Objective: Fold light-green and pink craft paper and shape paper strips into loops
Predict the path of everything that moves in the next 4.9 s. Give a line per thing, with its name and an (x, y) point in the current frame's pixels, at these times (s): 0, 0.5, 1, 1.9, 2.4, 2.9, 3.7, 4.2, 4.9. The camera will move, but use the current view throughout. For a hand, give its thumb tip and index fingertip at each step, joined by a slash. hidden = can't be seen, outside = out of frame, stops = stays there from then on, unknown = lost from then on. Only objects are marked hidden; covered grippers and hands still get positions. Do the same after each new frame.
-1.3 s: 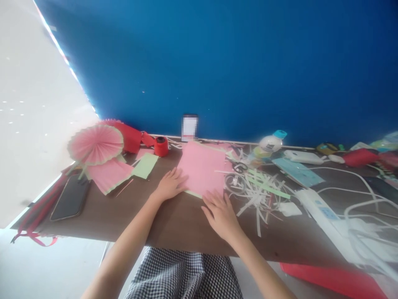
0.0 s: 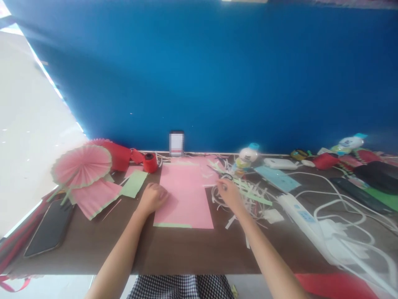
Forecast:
short light-green paper strip: hidden (209, 173) (185, 185) (181, 197) (181, 197) (185, 197) (184, 201) (190, 219) (189, 219)
left hand: (170, 195)/(168, 193) (170, 199)/(168, 189) (179, 192)/(181, 191) (179, 199)/(183, 199) (179, 199)/(183, 200) (181, 203)/(183, 206) (181, 204)/(183, 207) (185, 217)/(191, 210) (184, 216)/(190, 209)
right hand: (219, 183)/(215, 181) (207, 176)/(206, 180) (187, 190)/(186, 190) (183, 196)/(180, 196) (184, 198)/(180, 197) (225, 185)/(224, 178) (187, 199)/(183, 201) (194, 218)/(196, 220) (192, 218)/(198, 218)

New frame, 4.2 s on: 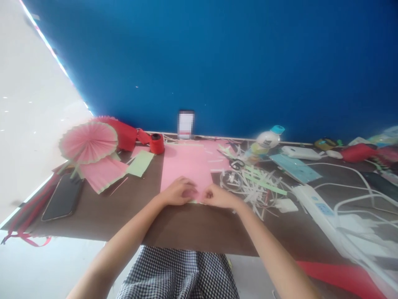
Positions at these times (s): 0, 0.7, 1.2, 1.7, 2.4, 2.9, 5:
short light-green paper strip: (197, 202) (196, 201) (196, 202) (202, 202) (204, 202) (209, 204) (209, 204)
left hand: (192, 199)/(198, 193) (191, 198)/(198, 192) (191, 199)/(198, 192) (191, 199)/(198, 192) (198, 199)/(198, 190) (200, 199)/(197, 192) unknown
right hand: (202, 201)/(204, 203) (199, 200)/(205, 202) (199, 201)/(205, 201) (203, 199)/(211, 202) (205, 199)/(208, 200) (209, 210)/(208, 199) (218, 210)/(216, 198)

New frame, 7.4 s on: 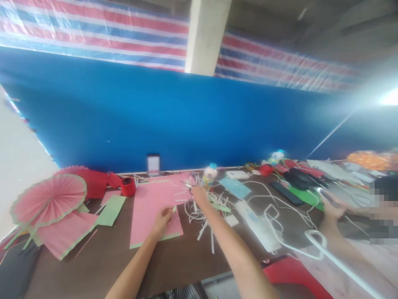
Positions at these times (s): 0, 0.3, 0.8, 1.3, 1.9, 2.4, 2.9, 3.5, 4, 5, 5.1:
light-green paper strip with white backing: (173, 211) (174, 211) (178, 208) (182, 208) (174, 232) (180, 224) (182, 223) stops
black-handled scissors: (192, 189) (198, 187) (203, 203) (204, 222) (200, 240) (198, 244) (194, 241) stops
left hand: (174, 210)/(175, 209) (175, 210)/(175, 210) (181, 207)/(177, 210) (182, 212)/(179, 208) (177, 235)/(174, 231) (178, 227)/(174, 222) (182, 222)/(175, 220) (183, 224)/(176, 221) stops
right hand: (193, 191)/(192, 191) (196, 189)/(197, 192) (205, 201)/(203, 206) (201, 221)/(206, 232) (195, 238)/(199, 246) (193, 245)/(198, 250) (190, 243)/(196, 255) (189, 241)/(196, 252) (189, 241)/(195, 253) (190, 242)/(196, 252) (190, 242)/(199, 252)

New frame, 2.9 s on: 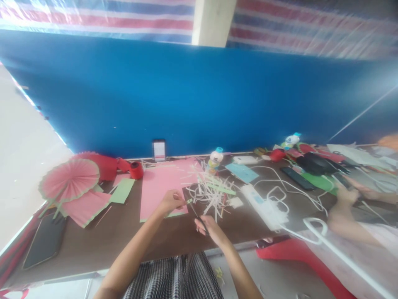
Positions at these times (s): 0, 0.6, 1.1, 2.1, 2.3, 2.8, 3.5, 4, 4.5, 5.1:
light-green paper strip with white backing: (188, 202) (189, 202) (189, 201) (190, 202) (191, 203) (184, 195) (191, 191) hidden hidden hidden
black-handled scissors: (199, 218) (197, 217) (197, 218) (198, 218) (199, 218) (206, 220) (223, 213) (224, 214) hidden hidden
left hand: (188, 202)/(181, 200) (188, 203)/(182, 201) (188, 203)/(182, 200) (190, 204)/(184, 201) (190, 203)/(184, 200) (186, 195)/(182, 196) (189, 195)/(194, 191) (198, 181)/(198, 183) (196, 176)/(197, 176) (199, 187)/(200, 187)
right hand: (195, 219)/(201, 230) (194, 217)/(201, 227) (194, 217)/(200, 228) (195, 218)/(201, 227) (196, 219)/(203, 227) (200, 217)/(203, 227) (222, 213)/(224, 214) (221, 211)/(220, 213) (215, 199)/(215, 193) (206, 200)/(204, 194)

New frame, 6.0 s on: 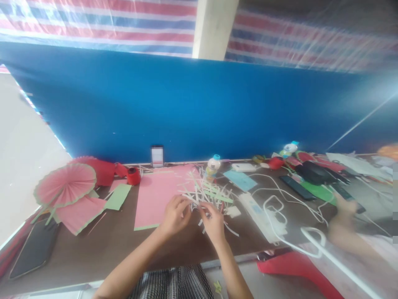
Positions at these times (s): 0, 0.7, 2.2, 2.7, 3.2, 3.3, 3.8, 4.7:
left hand: (190, 207)/(196, 200) (197, 212)/(199, 213) (196, 202)/(198, 206) (185, 197)/(190, 198) (174, 219)/(175, 216) (173, 219)/(174, 216) (184, 211)/(185, 213) (189, 217)/(189, 211)
right hand: (200, 208)/(199, 204) (203, 212)/(198, 211) (223, 214)/(223, 211) (207, 223)/(206, 214) (196, 223)/(192, 217) (195, 224)/(191, 218) (195, 222)/(192, 221) (191, 220)/(189, 213)

